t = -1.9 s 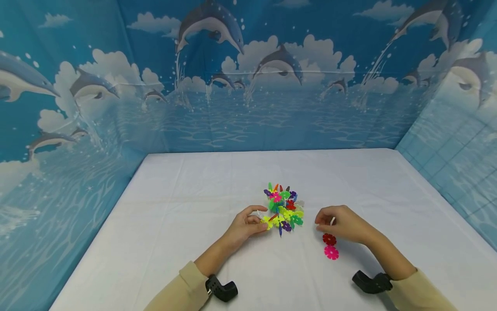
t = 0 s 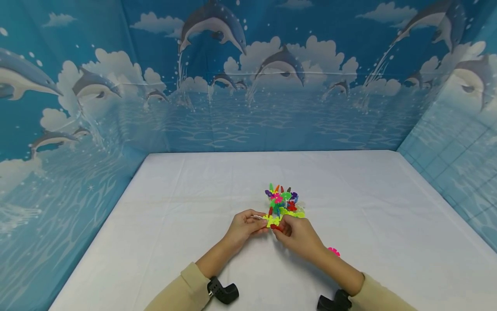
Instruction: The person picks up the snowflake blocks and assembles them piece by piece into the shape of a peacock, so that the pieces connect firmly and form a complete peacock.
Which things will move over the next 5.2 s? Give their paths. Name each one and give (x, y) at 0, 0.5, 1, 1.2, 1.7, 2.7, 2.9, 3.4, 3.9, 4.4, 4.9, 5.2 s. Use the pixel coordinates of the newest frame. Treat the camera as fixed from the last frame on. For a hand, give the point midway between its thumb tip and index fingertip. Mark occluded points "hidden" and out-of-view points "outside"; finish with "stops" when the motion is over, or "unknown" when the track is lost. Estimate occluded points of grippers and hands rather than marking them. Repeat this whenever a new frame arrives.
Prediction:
red snowflake block: (276, 228) (276, 230) (277, 226) (278, 222) (276, 225) (268, 221) (269, 221) (270, 222) (271, 224) (272, 228) (272, 228) (273, 224)
pink snowflake block: (334, 252) (334, 252) (334, 252) hidden hidden (333, 256) (329, 254) (300, 229) (281, 227) (280, 233) (279, 233) (281, 229)
small yellow, white and red snowflake cluster: (269, 220) (270, 220) (271, 220) (270, 222) (273, 237) (269, 234) (270, 235) (272, 235) stops
left hand: (274, 219) (276, 221) (276, 219) (272, 216) (280, 226) (275, 219) (275, 221) (277, 223) (278, 225) (279, 229) (281, 229) (282, 225)
right hand: (285, 233) (283, 235) (285, 231) (285, 227) (284, 229) (340, 257) (337, 253) (309, 232) (290, 229) (288, 234) (289, 233) (292, 223)

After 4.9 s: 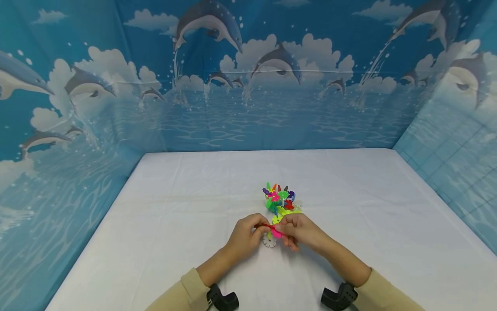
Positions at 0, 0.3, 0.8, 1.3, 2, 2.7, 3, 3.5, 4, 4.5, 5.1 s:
red snowflake block: (269, 227) (270, 223) (274, 237) (314, 211) (321, 210) (318, 208) (303, 208) (287, 207) (289, 214) stops
pink snowflake block: (276, 232) (278, 228) (270, 246) (306, 213) (314, 207) (310, 208) (293, 209) (279, 208) (280, 214) stops
small yellow, white and red snowflake cluster: (269, 239) (270, 238) (263, 248) (308, 226) (318, 223) (315, 223) (300, 223) (285, 221) (288, 228) stops
large multicolored snowflake block assembly: (280, 203) (280, 203) (280, 203) (280, 203) (288, 212) (278, 207) (271, 207) (266, 209) (269, 217) stops
left hand: (278, 228) (279, 224) (278, 231) (277, 218) (295, 198) (284, 198) (273, 200) (267, 203) (270, 210) (272, 213) (274, 213)
right hand: (286, 232) (289, 222) (279, 236) (317, 214) (329, 213) (325, 211) (307, 211) (294, 211) (287, 214) stops

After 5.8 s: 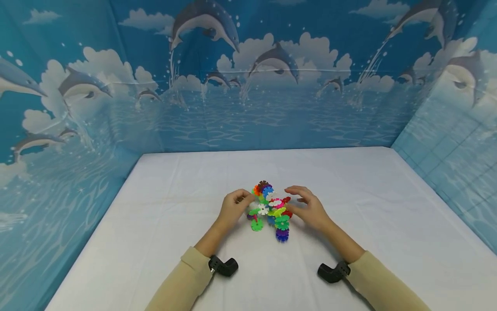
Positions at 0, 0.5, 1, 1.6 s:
red snowflake block: (286, 200) (287, 199) (276, 183) (273, 177)
pink snowflake block: (278, 204) (279, 203) (275, 190) (273, 184)
large multicolored snowflake block assembly: (269, 211) (269, 208) (272, 200) (272, 195)
right hand: (294, 198) (286, 222) (299, 201) (300, 193)

